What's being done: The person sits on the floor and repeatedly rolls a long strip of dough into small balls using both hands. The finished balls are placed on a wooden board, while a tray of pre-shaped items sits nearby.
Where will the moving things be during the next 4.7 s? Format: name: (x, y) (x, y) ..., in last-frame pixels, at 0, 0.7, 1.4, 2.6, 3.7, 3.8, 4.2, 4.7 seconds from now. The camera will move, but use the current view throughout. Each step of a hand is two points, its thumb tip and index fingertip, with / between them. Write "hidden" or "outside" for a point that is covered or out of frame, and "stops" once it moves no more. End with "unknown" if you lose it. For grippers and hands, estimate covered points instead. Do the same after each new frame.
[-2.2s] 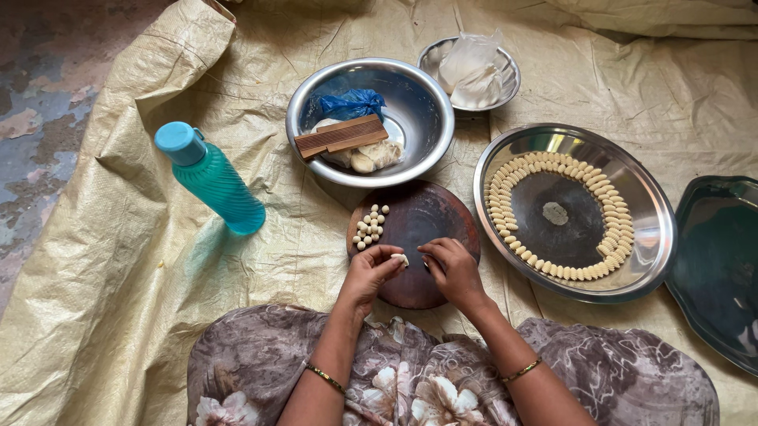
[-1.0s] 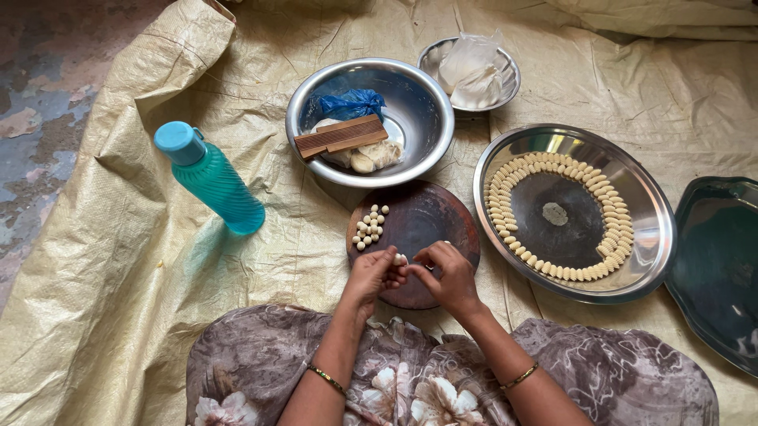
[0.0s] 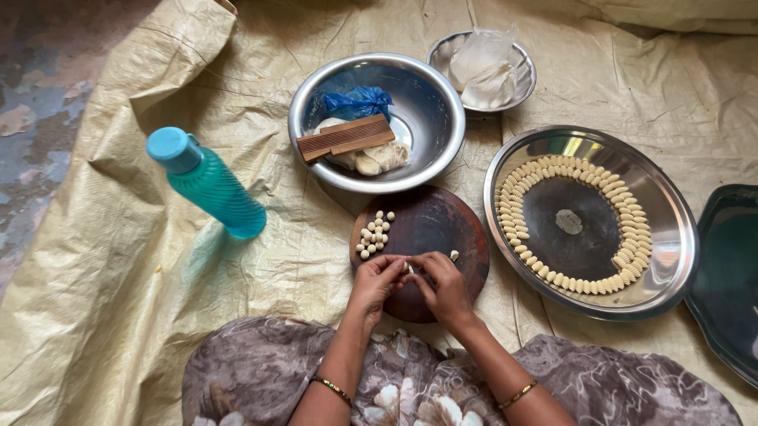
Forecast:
small dough ball: (409, 269) (410, 268) (380, 265) (401, 268) (399, 262) stops
left hand: (403, 260)/(406, 260) (413, 270)/(413, 271) (385, 269)/(385, 251) (404, 274)/(399, 256) (383, 243)/(387, 261) (389, 253)/(389, 256) (398, 260)/(394, 253) (392, 268)/(379, 268)
right hand: (414, 276)/(413, 260) (416, 273)/(420, 267) (423, 294)/(422, 292) (427, 261)/(425, 253) (444, 256)/(447, 253) (441, 258)/(444, 255) (437, 262)/(440, 260) (432, 274)/(436, 263)

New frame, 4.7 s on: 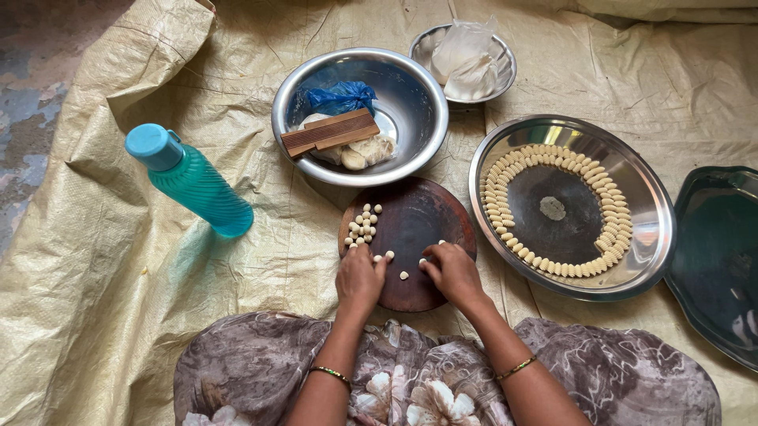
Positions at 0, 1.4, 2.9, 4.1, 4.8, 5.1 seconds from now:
small dough ball: (442, 243) (442, 243) hidden (435, 283) hidden hidden
left hand: (384, 261)/(371, 262) (377, 250)/(377, 247) (367, 242)/(367, 238) (353, 249)/(355, 246) (370, 266)/(365, 257) (393, 271)/(380, 258)
right hand: (422, 266)/(426, 255) (447, 244)/(441, 233) (423, 250)/(427, 251) (428, 288)/(437, 280) (404, 264)/(409, 238) (419, 266)/(418, 253)

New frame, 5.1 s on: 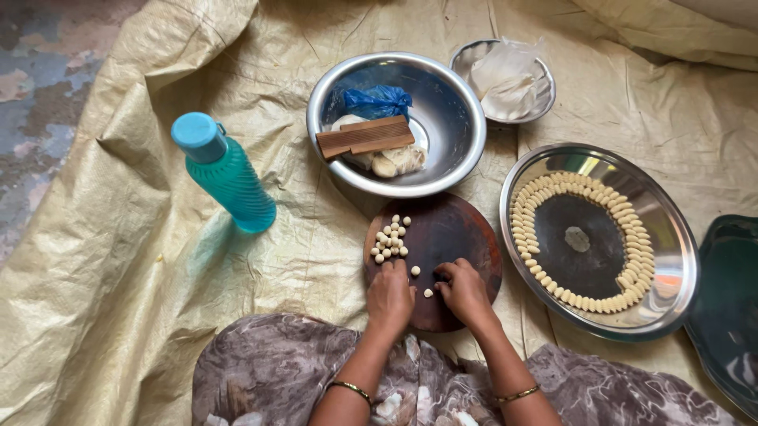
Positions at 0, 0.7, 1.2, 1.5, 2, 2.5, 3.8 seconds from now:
small dough ball: (428, 292) (409, 267) hidden hidden hidden hidden hidden
dough lump in clear plastic: (399, 160) (399, 160) (399, 160) (399, 160) (399, 160) (409, 165) (422, 175)
left hand: (414, 288)/(402, 274) (403, 274)/(390, 253) (405, 267)/(401, 258) (420, 257)/(418, 255) (421, 247)/(420, 242) (424, 248)/(425, 245) (409, 243)/(411, 239)
right hand: (439, 285)/(439, 271) (416, 270)/(416, 256) (427, 297)/(429, 291) (430, 258)/(431, 254) (454, 156)/(451, 149) (432, 144)/(428, 137) (445, 187)/(446, 182)

